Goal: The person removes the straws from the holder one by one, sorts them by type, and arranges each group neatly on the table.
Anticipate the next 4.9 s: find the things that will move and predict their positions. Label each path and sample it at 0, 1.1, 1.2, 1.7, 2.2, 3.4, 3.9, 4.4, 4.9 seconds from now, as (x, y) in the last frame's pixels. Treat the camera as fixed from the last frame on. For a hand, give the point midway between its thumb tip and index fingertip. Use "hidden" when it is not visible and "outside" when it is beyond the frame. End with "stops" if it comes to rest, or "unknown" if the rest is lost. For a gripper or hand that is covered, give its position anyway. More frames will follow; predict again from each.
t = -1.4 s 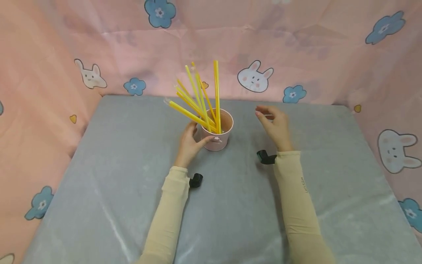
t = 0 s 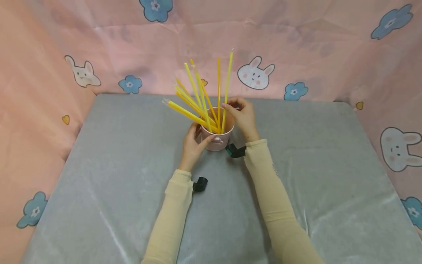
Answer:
yellow wrapped straw: (227, 94) (281, 78) (286, 79) (271, 102) (248, 125) (241, 142) (241, 143) stops
right hand: (230, 105) (275, 86) (281, 87) (272, 105) (251, 125) (244, 142) (244, 142) stops

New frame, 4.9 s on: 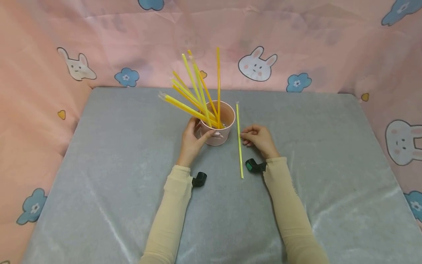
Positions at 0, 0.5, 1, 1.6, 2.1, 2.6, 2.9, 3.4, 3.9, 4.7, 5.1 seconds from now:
yellow wrapped straw: (202, 92) (202, 92) (202, 92) (202, 92) (200, 93) (201, 97) (205, 100) (209, 102) (224, 101) (277, 91) (293, 86)
right hand: (247, 134) (253, 127) (252, 116) (221, 110) (212, 112) (210, 116) (211, 115) (212, 113) (223, 111) (263, 99) (276, 98)

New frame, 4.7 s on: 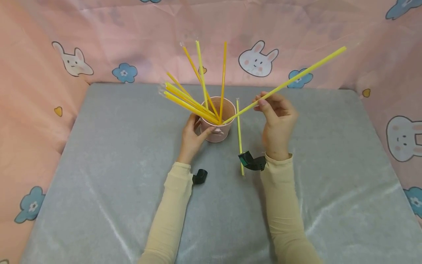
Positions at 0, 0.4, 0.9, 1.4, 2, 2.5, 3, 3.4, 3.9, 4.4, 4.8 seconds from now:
yellow wrapped straw: (280, 87) (296, 82) (262, 109) (253, 124) (247, 132) (247, 134) stops
right hand: (265, 96) (278, 95) (264, 116) (256, 126) (251, 132) (250, 134) (250, 134) (249, 135) (249, 134) (251, 132) (253, 130)

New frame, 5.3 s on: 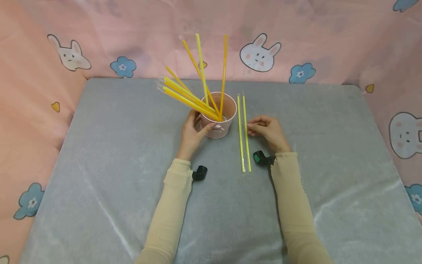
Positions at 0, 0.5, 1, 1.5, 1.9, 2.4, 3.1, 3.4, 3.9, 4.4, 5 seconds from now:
yellow wrapped straw: (203, 76) (203, 76) (203, 76) (204, 78) (201, 79) (200, 80) (236, 70) (255, 70) (282, 80) (300, 85) (306, 91)
right hand: (253, 125) (248, 119) (225, 98) (213, 89) (210, 92) (207, 94) (232, 83) (248, 82) (271, 88) (291, 91) (300, 97)

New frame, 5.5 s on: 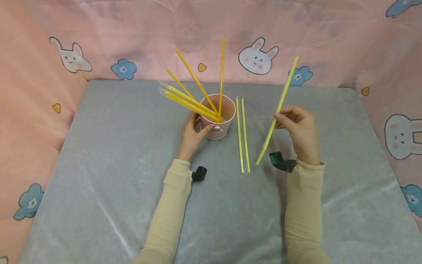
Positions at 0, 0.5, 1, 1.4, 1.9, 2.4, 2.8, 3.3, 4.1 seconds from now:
yellow wrapped straw: (279, 109) (259, 124) (254, 128) (252, 131) (251, 133) stops
right hand: (280, 114) (263, 123) (257, 125) (255, 127) (255, 129) (254, 130) (254, 129) (254, 128) (265, 119)

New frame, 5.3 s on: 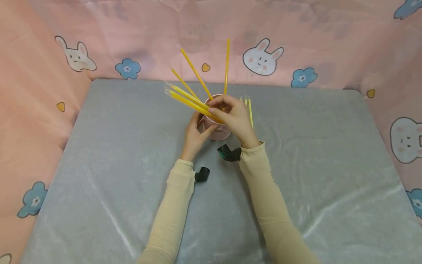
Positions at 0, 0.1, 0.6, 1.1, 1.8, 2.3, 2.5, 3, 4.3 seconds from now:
yellow wrapped straw: (196, 101) (196, 101) (196, 102) (196, 103) (201, 97) (224, 92) (236, 90) (259, 94) (317, 86)
right hand: (215, 107) (214, 107) (213, 108) (213, 109) (213, 108) (225, 102) (233, 103) (247, 104) (297, 100)

